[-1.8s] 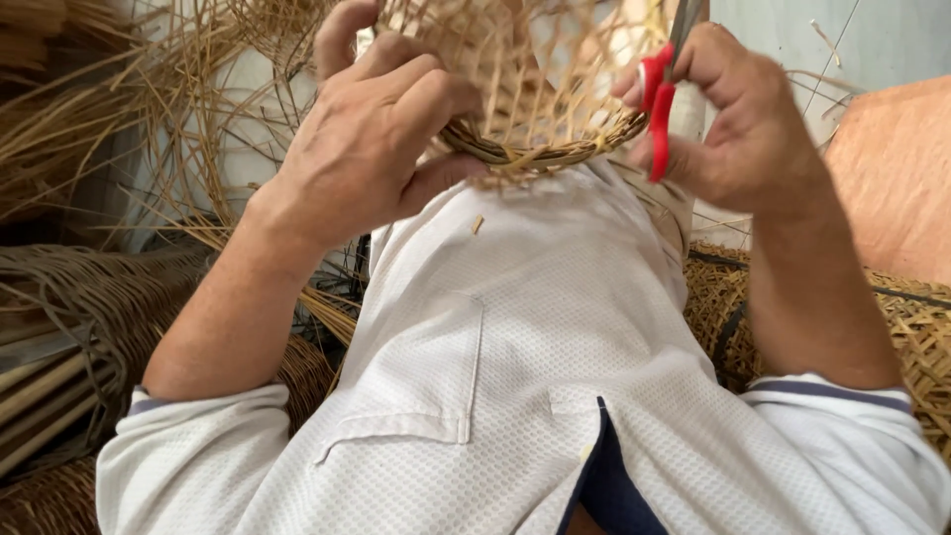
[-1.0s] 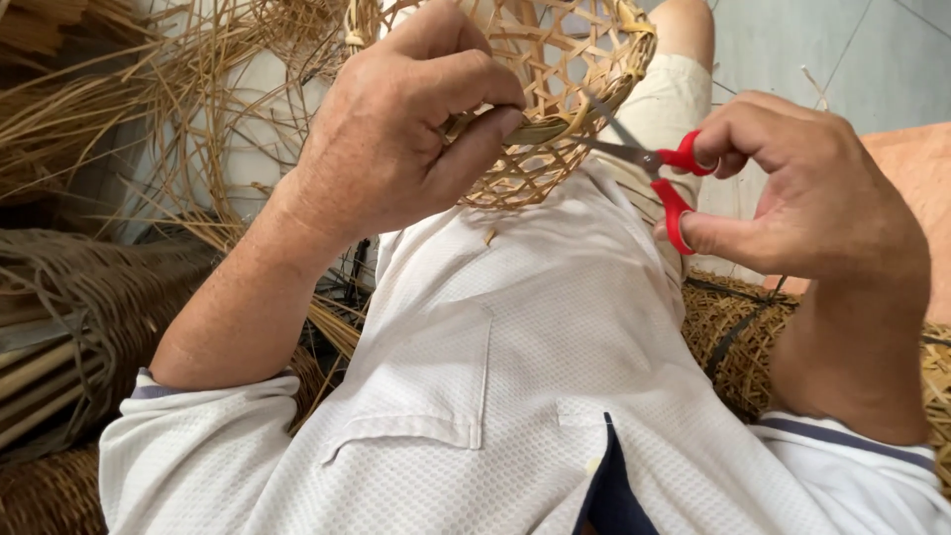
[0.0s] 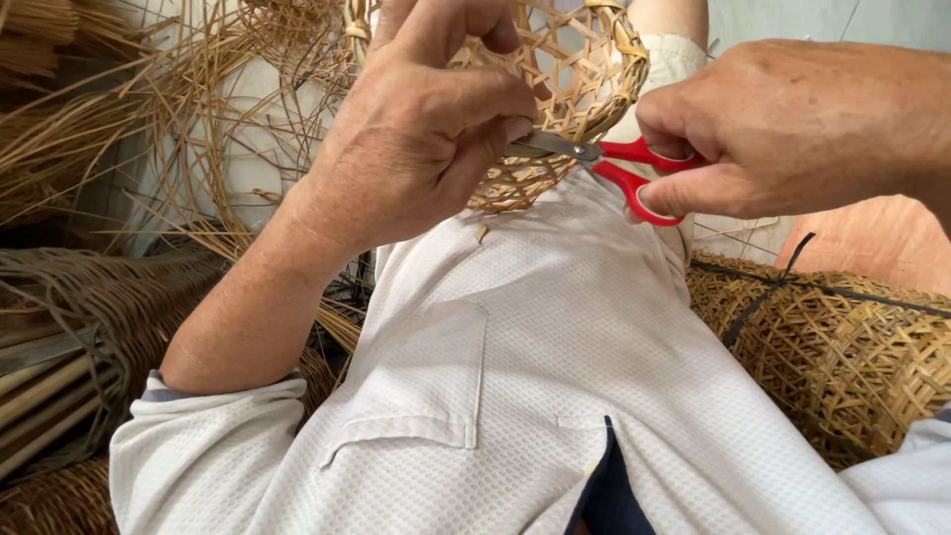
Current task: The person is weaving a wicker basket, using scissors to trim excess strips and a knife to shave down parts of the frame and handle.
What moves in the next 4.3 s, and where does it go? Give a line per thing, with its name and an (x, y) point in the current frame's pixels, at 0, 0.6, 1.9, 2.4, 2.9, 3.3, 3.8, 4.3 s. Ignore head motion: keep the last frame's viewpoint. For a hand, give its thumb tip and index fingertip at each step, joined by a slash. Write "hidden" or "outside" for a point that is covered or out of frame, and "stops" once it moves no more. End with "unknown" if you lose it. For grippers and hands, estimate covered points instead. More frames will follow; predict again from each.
round open-weave wicker basket: (513, 71) (513, 82) (471, 92) (457, 85) (493, 82) (508, 81) (503, 84) (491, 87)
red-handled scissors: (600, 155) (634, 112) (637, 17) (665, 110) (616, 178) (584, 191) (588, 184) (592, 189)
left hand: (513, 112)/(527, 124) (400, 34)/(415, 20) (427, 204)/(412, 153) (449, 172)/(452, 179) (493, 162)/(478, 171) (527, 178)/(508, 179) (510, 165)/(504, 173) (199, 44)/(206, 45)
right hand: (653, 202)/(704, 173) (625, 166)/(632, 128) (572, 62)/(574, 45) (622, 165)/(650, 100) (664, 228)/(707, 170) (634, 237)/(705, 194) (646, 222)/(693, 188) (637, 232)/(695, 204)

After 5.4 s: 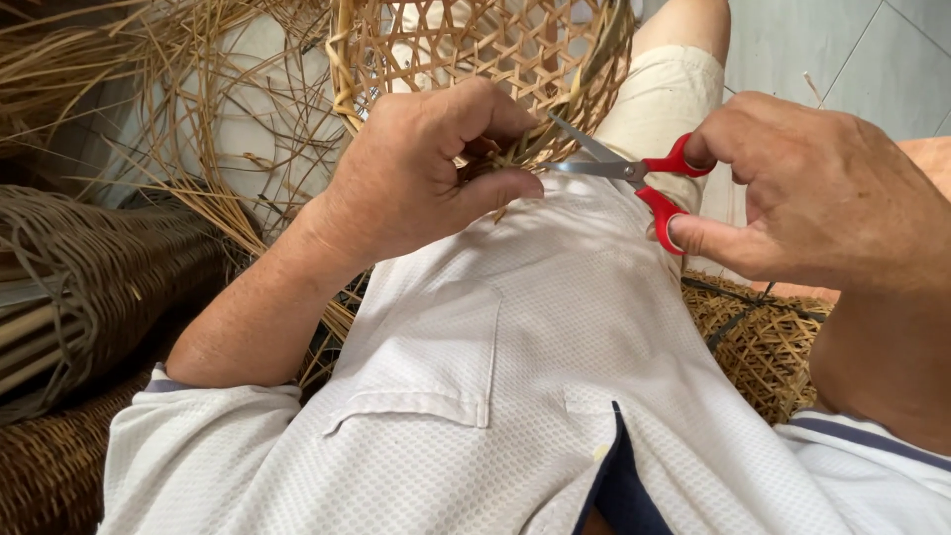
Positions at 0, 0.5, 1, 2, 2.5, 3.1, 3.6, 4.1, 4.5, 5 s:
round open-weave wicker basket: (483, 52) (484, 53) (496, 66) (488, 78) (486, 86) (482, 97) (512, 61) (502, 110) (479, 75) (451, 96)
red-handled scissors: (642, 174) (646, 172) (633, 211) (595, 196) (589, 199) (590, 194) (705, 96) (704, 193) (544, 122) (597, 181)
left hand: (542, 188)/(525, 130) (537, 186)/(533, 141) (534, 201)/(537, 195) (564, 197)/(564, 190) (574, 206)/(566, 190) (365, 146)/(355, 77) (533, 235)/(538, 185) (459, 252)/(431, 198) (469, 169)/(442, 140) (470, 134)/(470, 149)
right hand: (676, 221)/(696, 167) (681, 216)/(719, 161) (669, 252)/(724, 205) (641, 246)/(688, 178) (643, 205)/(683, 181) (628, 215)/(647, 190) (610, 164)/(621, 114) (605, 212)/(629, 152) (517, 136)/(554, 123) (572, 194)/(606, 187)

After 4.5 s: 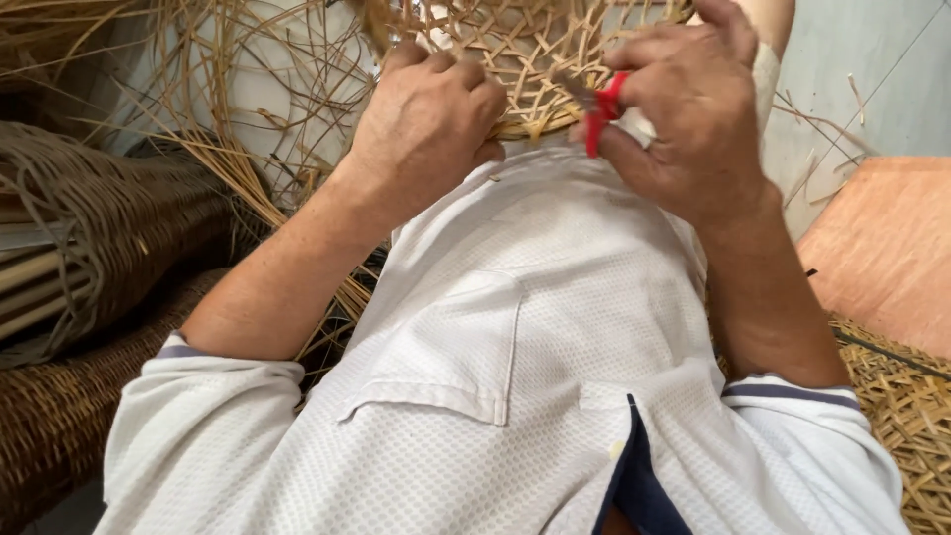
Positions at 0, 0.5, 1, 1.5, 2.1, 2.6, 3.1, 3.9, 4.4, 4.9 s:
round open-weave wicker basket: (535, 45) (494, 65) (479, 64) (511, 69) (533, 66) (542, 62) (557, 51) (534, 47) (580, 60) (532, 76)
red-handled scissors: (597, 104) (644, 173) (628, 122) (625, 137) (619, 133) (606, 133) (597, 145) (608, 137) (697, 186) (691, 189)
left hand: (506, 147)/(481, 113) (507, 109)/(505, 125) (536, 86)/(535, 92) (535, 107)/(556, 108) (555, 98)/(561, 108) (564, 100)/(574, 108) (599, 102)/(600, 114) (505, 123)/(521, 99) (557, 191)/(568, 165) (552, 220)/(585, 162)
right hand: (566, 116)/(609, 106) (614, 184)/(654, 181) (636, 169)/(672, 135) (641, 162)/(690, 146) (630, 172)/(679, 152) (608, 164)/(648, 153) (616, 176)/(639, 174) (629, 176)/(664, 168) (683, 238)/(728, 212) (690, 234)/(717, 207)

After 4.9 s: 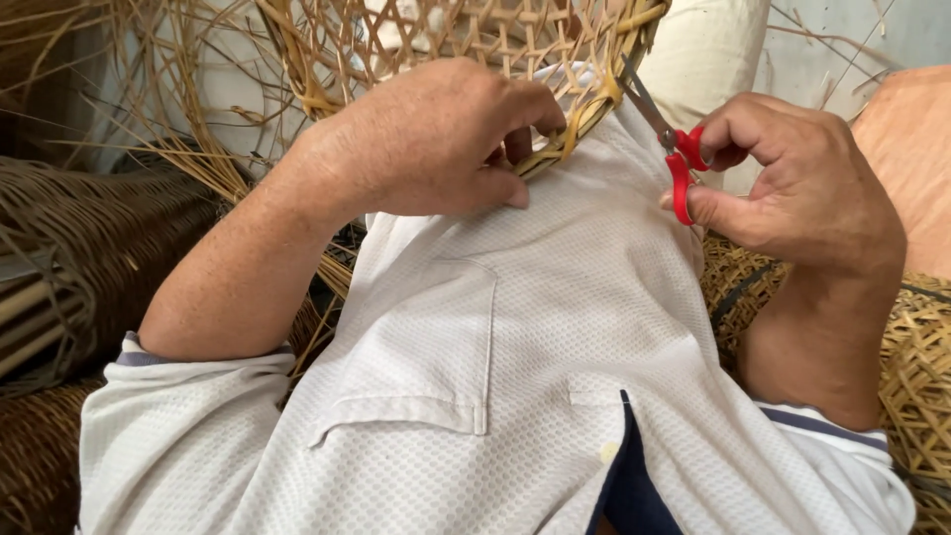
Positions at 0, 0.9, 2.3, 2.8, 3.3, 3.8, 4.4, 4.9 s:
round open-weave wicker basket: (468, 45) (504, 68) (486, 11) (494, 32) outside outside outside outside
red-handled scissors: (675, 146) (768, 46) outside outside outside outside outside outside
left hand: (520, 201)/(551, 132) (440, 186)/(444, 144) unknown
right hand: (678, 196)/(705, 163) (646, 112)/(675, 42) outside outside outside outside outside outside

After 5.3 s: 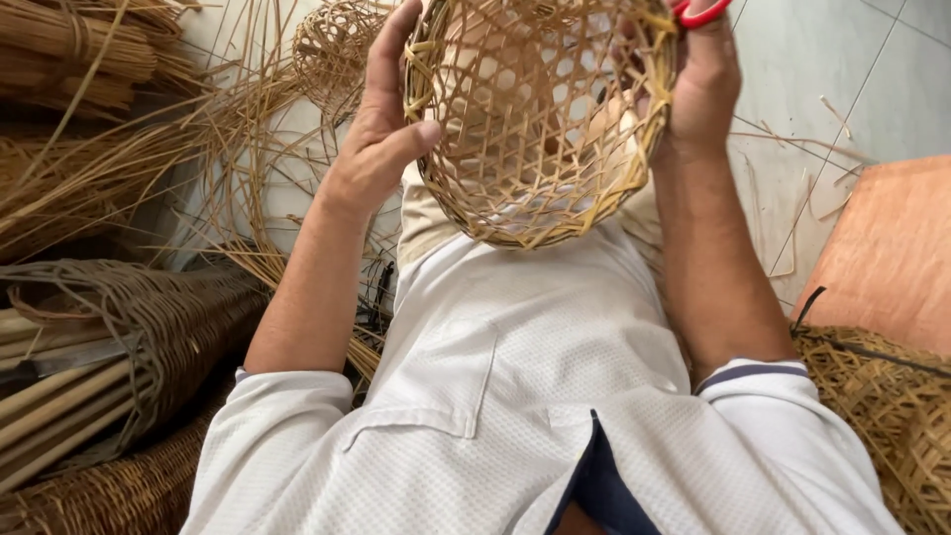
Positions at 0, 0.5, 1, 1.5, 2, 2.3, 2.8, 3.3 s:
round open-weave wicker basket: (538, 111) outside outside (694, 31) (649, 147) (637, 205) (639, 187) (668, 223)
red-handled scissors: (704, 9) outside outside outside (779, 58) (739, 97) (824, 163) (923, 159)
left hand: (437, 131)/(410, 11) (530, 36)/outside outside outside (540, 121)/(545, 98) (569, 225)/(586, 168) (586, 231)/(613, 165) (585, 111)/(604, 125)
right hand: outside/(656, 16) outside outside outside (792, 58)/(759, 52) (734, 94)/(701, 86) (808, 171)/(758, 163) (919, 174)/(853, 155)

